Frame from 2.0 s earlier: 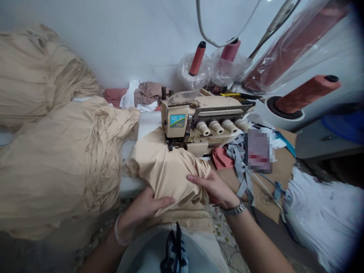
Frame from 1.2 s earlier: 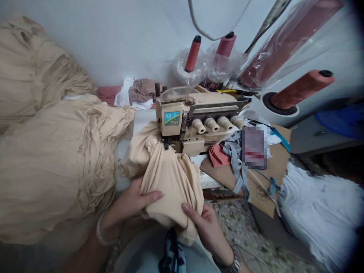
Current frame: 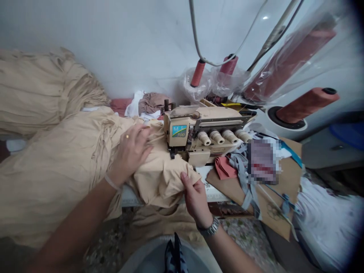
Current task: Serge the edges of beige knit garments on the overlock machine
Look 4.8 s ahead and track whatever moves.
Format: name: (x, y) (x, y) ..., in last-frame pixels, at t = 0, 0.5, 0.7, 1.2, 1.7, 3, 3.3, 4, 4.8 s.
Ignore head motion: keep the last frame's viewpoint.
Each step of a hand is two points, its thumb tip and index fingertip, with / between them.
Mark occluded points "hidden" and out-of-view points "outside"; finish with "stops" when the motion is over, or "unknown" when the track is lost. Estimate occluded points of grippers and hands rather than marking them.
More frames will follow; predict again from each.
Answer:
beige knit garment piece: (159, 173) (169, 187) (174, 183) (180, 185) (180, 180) (175, 184) (177, 199) (169, 174) (175, 177)
left hand: (152, 144)/(152, 130) (154, 170)/(158, 163) (157, 174)/(165, 164) (163, 168)/(169, 158) (158, 167)/(170, 168) (163, 195)/(164, 196) (163, 206)/(161, 215) (147, 158)/(142, 157) (158, 174)/(169, 167)
right hand: (182, 171)/(178, 164) (183, 171)/(175, 169) (187, 163)/(180, 163) (186, 170)/(185, 167) (191, 169)/(188, 163) (196, 204)/(188, 199) (205, 215)/(195, 208) (191, 175)/(188, 169) (188, 165)/(183, 163)

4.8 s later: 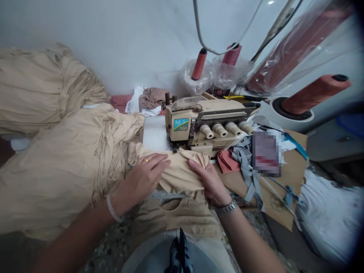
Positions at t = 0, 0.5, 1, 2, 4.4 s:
beige knit garment piece: (177, 171) (179, 167) (180, 162) (153, 139) (207, 235)
left hand: (161, 169)/(172, 162) (161, 166)/(172, 161) (161, 162)/(175, 158) (156, 152)/(160, 144) (109, 251)/(122, 235)
right hand: (190, 160)/(185, 158) (186, 171)/(182, 157) (196, 159)/(194, 155) (218, 168)/(215, 162) unknown

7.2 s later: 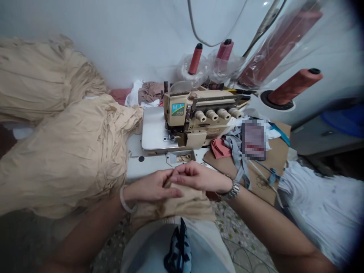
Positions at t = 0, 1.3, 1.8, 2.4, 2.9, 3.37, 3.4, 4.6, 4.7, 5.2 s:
beige knit fabric piece: (179, 193) (170, 159) (159, 150) (159, 156) (169, 165) (171, 163) (171, 163) (152, 158) (151, 158) (158, 167)
left hand: (176, 191)/(175, 183) (162, 145)/(168, 141) (156, 127)/(163, 125) (155, 150)/(163, 141) (165, 145)/(169, 136) (167, 140)/(169, 131) (166, 139)/(169, 130) (154, 134)/(161, 129) (151, 138)/(156, 130) (152, 146)/(162, 141)
right hand: (179, 181)/(183, 186) (187, 158)/(191, 161) (175, 156)/(176, 153) (166, 159)/(171, 153) (176, 162)/(177, 158) (182, 164)/(182, 166) (182, 164)/(182, 166) (184, 144)/(183, 151) (173, 153)/(172, 156) (165, 166)/(166, 171)

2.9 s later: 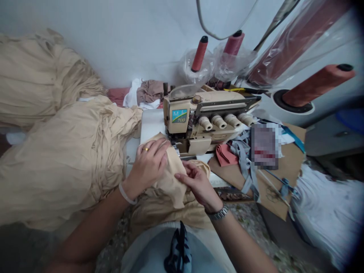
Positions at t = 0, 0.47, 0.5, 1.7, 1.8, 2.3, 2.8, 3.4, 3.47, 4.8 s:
beige knit fabric piece: (169, 173) (172, 171) (172, 171) (152, 164) (150, 165) (158, 176) (173, 173) (166, 157) (169, 162) (166, 167)
left hand: (165, 154)/(170, 143) (167, 148)/(170, 137) (167, 146)/(169, 136) (153, 141)/(161, 135) (150, 146)/(155, 137) (151, 155)/(162, 149) (165, 149)/(168, 139) (157, 135)/(159, 125) (157, 146)/(159, 138) (161, 158)/(146, 133)
right hand: (177, 174)/(179, 168) (184, 176)/(184, 177) (184, 177)/(184, 177) (186, 154)/(185, 160) (174, 163)/(173, 166) (164, 180)/(166, 183) (186, 171)/(186, 174) (181, 170)/(181, 172) (182, 170)/(181, 172) (187, 176)/(185, 184)

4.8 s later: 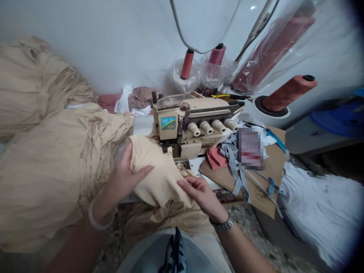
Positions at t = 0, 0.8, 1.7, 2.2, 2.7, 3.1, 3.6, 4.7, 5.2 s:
beige knit fabric piece: (158, 173) (149, 151) (155, 185) (166, 178) (156, 167) (159, 167) (159, 167) (158, 173) (155, 175)
left hand: (153, 165)/(137, 140) (158, 167)/(166, 163) (145, 164)/(154, 154) (160, 159)/(161, 147) (151, 143)/(153, 131) (159, 198)/(166, 196) (155, 186)/(153, 185) (162, 186)/(158, 170) (154, 183)/(149, 173)
right hand: (178, 182)/(177, 190) (168, 172)/(168, 162) (155, 183)/(159, 186) (174, 175)/(175, 180) (181, 171)/(179, 175) (241, 106)/(227, 120) (224, 100)/(221, 114) unknown

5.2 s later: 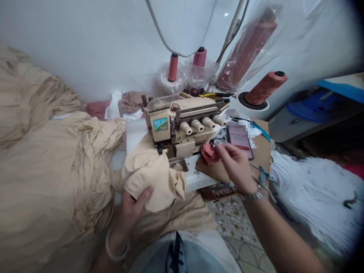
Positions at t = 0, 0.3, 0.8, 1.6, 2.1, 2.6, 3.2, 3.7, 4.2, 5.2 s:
beige knit fabric piece: (152, 178) (145, 177) (155, 181) (160, 172) (160, 180) (149, 168) (151, 162) (151, 158) (150, 158) (138, 167)
left hand: (153, 186)/(147, 177) (144, 182)/(128, 166) (168, 202)/(167, 196) (163, 186)/(164, 185) (154, 184)/(158, 182) (142, 158)/(134, 155) (158, 172)/(163, 161) (154, 168)/(162, 161) (152, 170)/(163, 163) (140, 151)/(148, 145)
right hand: (213, 145)/(211, 151) (164, 179)/(158, 178) (175, 174)/(176, 180) (174, 169)/(177, 172) (180, 185)/(184, 192) (169, 181)/(174, 184) (173, 181)/(177, 182) (170, 179)/(173, 179) (170, 177)/(173, 177) (165, 172)/(159, 165)

